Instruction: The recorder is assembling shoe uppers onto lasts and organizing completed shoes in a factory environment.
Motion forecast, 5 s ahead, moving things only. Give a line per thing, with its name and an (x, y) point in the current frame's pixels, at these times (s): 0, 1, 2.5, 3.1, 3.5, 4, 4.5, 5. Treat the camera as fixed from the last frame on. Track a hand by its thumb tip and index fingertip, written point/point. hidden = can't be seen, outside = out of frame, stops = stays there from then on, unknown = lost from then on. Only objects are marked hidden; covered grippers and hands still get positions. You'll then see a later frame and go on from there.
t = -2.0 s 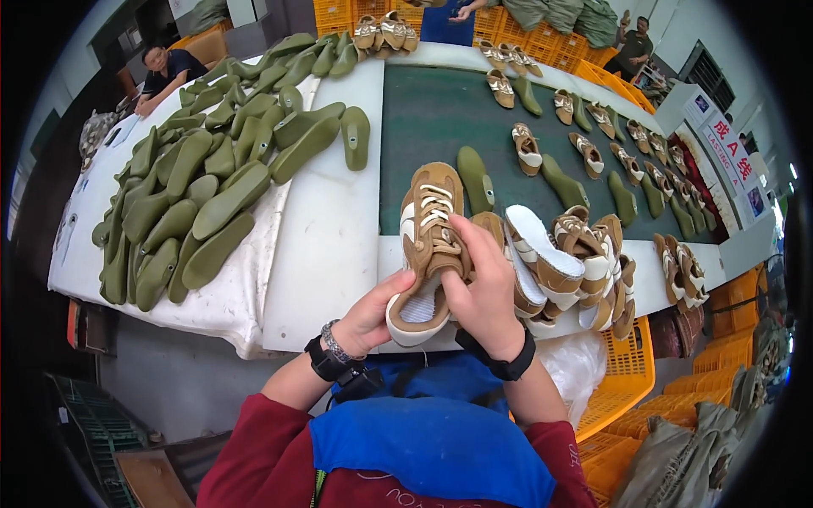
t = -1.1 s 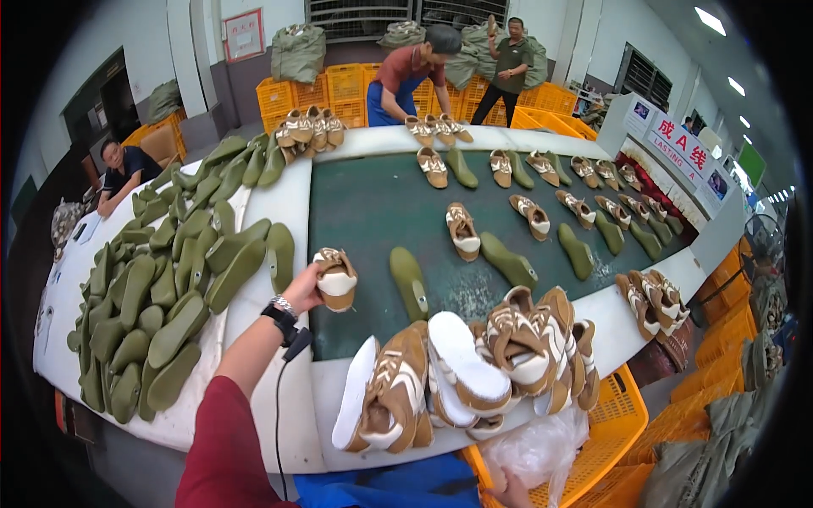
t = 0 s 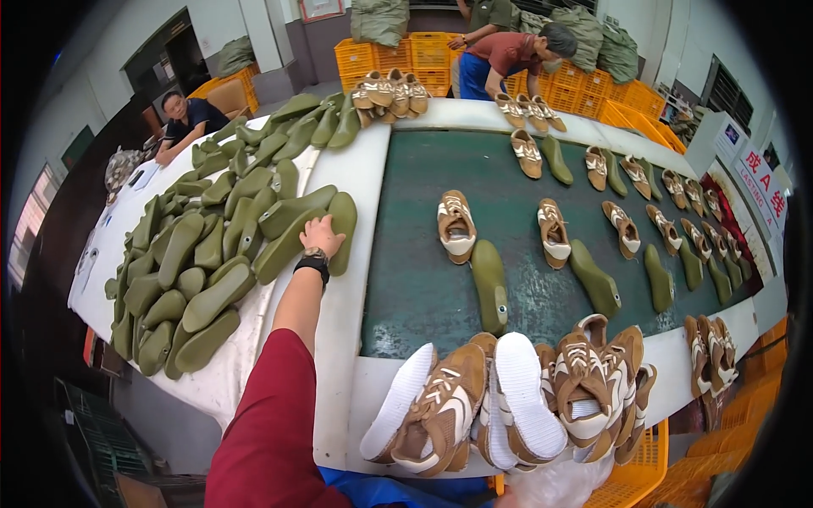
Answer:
green shoe last: (287, 246) (301, 257) (285, 312) (279, 316) stops
green shoe last: (296, 208) (296, 208) (296, 208) (296, 208) (309, 210) (299, 287) (281, 297) (281, 297)
left hand: (342, 240)/(331, 220) (306, 297)/(309, 277) (335, 341)/(314, 329) (295, 244)/(286, 224) (301, 222)/(292, 211) (302, 302)/(289, 299) (341, 344)/(329, 314) (337, 318)/(321, 310)
right hand: (477, 495)/(488, 487) (479, 464)/(491, 455) (481, 459)/(493, 450) (480, 439)/(490, 431) (479, 422)/(489, 417) (480, 447)/(490, 442) (489, 457)/(499, 451) (490, 458)/(499, 453)

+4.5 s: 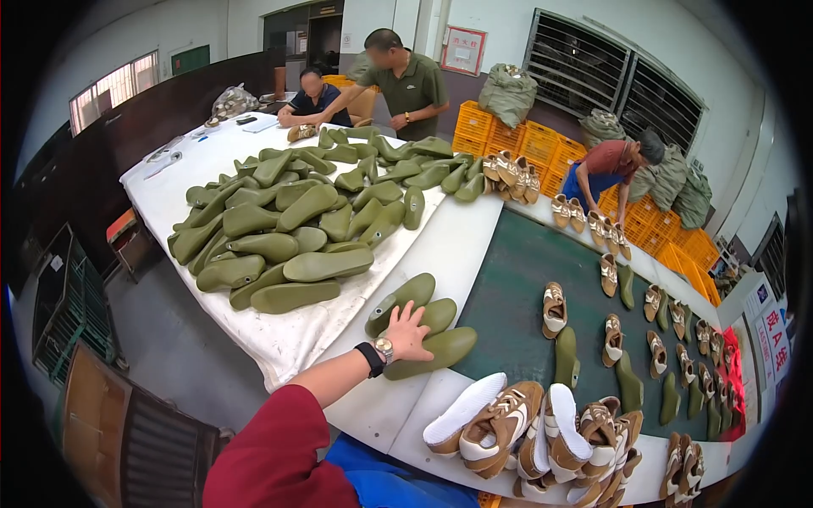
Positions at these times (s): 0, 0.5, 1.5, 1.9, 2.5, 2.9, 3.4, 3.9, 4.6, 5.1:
left hand: (427, 358)/(425, 330) (432, 336)/(418, 324) stops

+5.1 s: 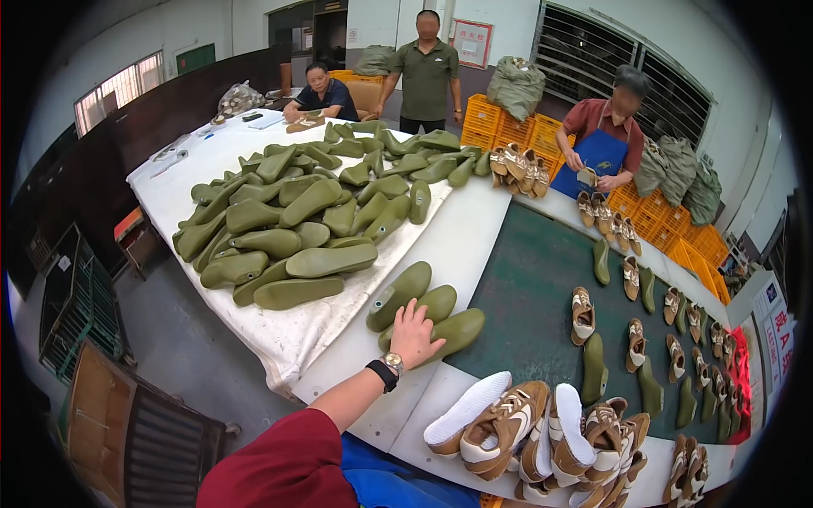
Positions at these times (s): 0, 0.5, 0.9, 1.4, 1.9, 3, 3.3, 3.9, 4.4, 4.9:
green shoe last: (453, 334) (454, 338) (492, 321) (510, 319) (532, 333) stops
brown and white shoe upper: (466, 413) (466, 413) (466, 413) (466, 413) (466, 413) (427, 374) (450, 389) (434, 383) (450, 409) (459, 413)
left hand: (440, 341)/(428, 328) (439, 358)/(445, 335) (487, 326)/(489, 309) (509, 334)/(506, 319) (498, 376)/(499, 343) (418, 358)/(418, 347) (434, 366)/(442, 359) (450, 402)/(446, 361) (458, 417)/(450, 369) (442, 433)/(453, 410)
right hand: outside outside outside outside outside (449, 453)/(461, 437) (451, 435)/(468, 409) (448, 442)/(468, 413) (464, 438)/(475, 427) (466, 440)/(473, 430)

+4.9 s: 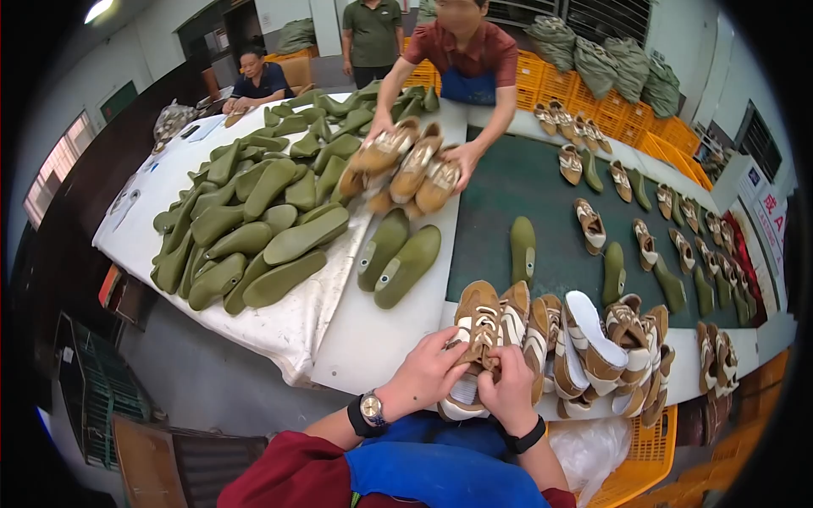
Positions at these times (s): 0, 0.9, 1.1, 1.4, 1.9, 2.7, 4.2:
brown and white shoe upper: (474, 343) (489, 231) (493, 220) (496, 217) (521, 221) stops
bunch of brown shoe uppers: (400, 169) (400, 169) (400, 169) (400, 169) (400, 169) (405, 193) (472, 335)
left hand: (464, 368)/(467, 342) (479, 221)/(476, 217) (492, 221)/(479, 202) (498, 244)/(496, 223) (386, 161)/(363, 129) (379, 171)/(359, 169) (418, 326)/(438, 301)
right hand: (488, 368)/(492, 356) (529, 453)/(529, 448) (537, 460)/(538, 453) (543, 455)/(541, 448) (634, 429)/(623, 407) (458, 184)/(441, 194) (540, 361)/(522, 340)

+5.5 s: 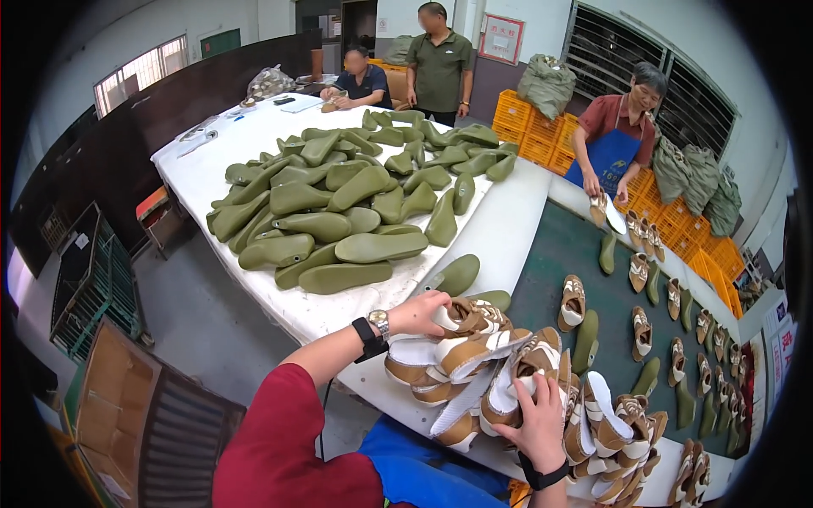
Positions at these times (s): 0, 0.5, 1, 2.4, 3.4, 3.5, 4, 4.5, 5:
bunch of brown shoe uppers: (485, 362) (492, 362) (496, 367) (502, 384) (501, 386) (501, 385) (492, 381) (485, 383) (485, 383)
brown and white shoe upper: (480, 352) (480, 352) (480, 352) (534, 373) (524, 376) (528, 371) (527, 336) (540, 385) (531, 384)
brown and white shoe upper: hidden hidden hidden hidden hidden hidden (525, 381) (590, 414) (576, 409)
left hand: (441, 334)/(449, 309) (456, 385)/(458, 350) (440, 391)/(447, 350) (499, 402)/(491, 390) (493, 407)/(489, 392) (491, 406)/(489, 392) (474, 377)/(480, 359) (497, 418)/(500, 400) (509, 359)/(507, 353)
right hand: (500, 427)/(520, 387) (515, 426)/(545, 389) (525, 437)/(550, 403) (573, 459)/(583, 451) (497, 460)/(513, 434) (490, 457)/(502, 431) (470, 454)/(486, 430) (587, 441)/(601, 420) (521, 446)/(543, 417)

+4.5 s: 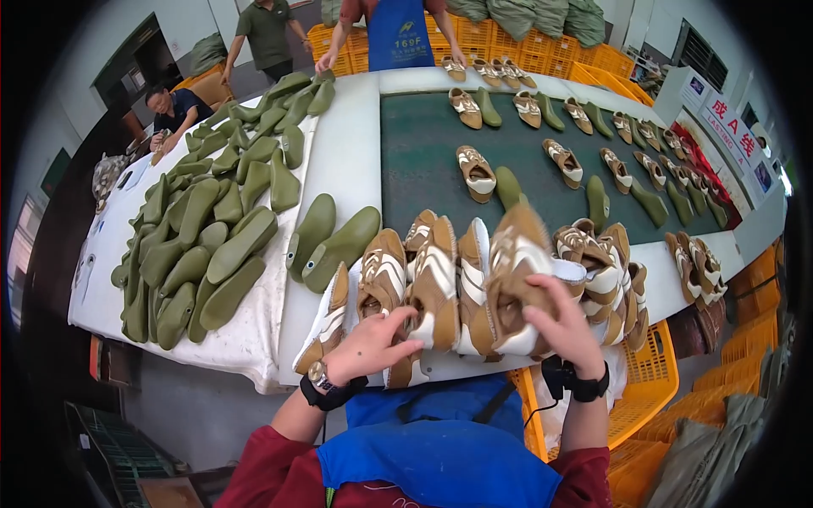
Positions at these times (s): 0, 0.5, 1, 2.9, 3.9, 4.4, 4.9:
green shoe last: (343, 248) (343, 248) (343, 248) (432, 185) (450, 196) stops
brown and white shoe upper: (434, 283) (429, 287) (429, 287) (429, 287) (415, 282) (439, 253) (454, 257)
brown and white shoe upper: (518, 279) (502, 281) (510, 283) (510, 283) (510, 283) hidden hidden
left hand: (416, 341)/(411, 319) (411, 268)/(409, 263) (426, 258)/(427, 238) (425, 184)/(422, 170) (411, 330)/(399, 293) (442, 355)/(426, 345) (451, 367)/(441, 335)
right hand: (528, 313)/(532, 280) (469, 348)/(468, 310) (451, 347)/(442, 301) (512, 400)/(519, 396) (517, 408)/(524, 388) (451, 336)/(450, 296) (477, 306)/(475, 272)

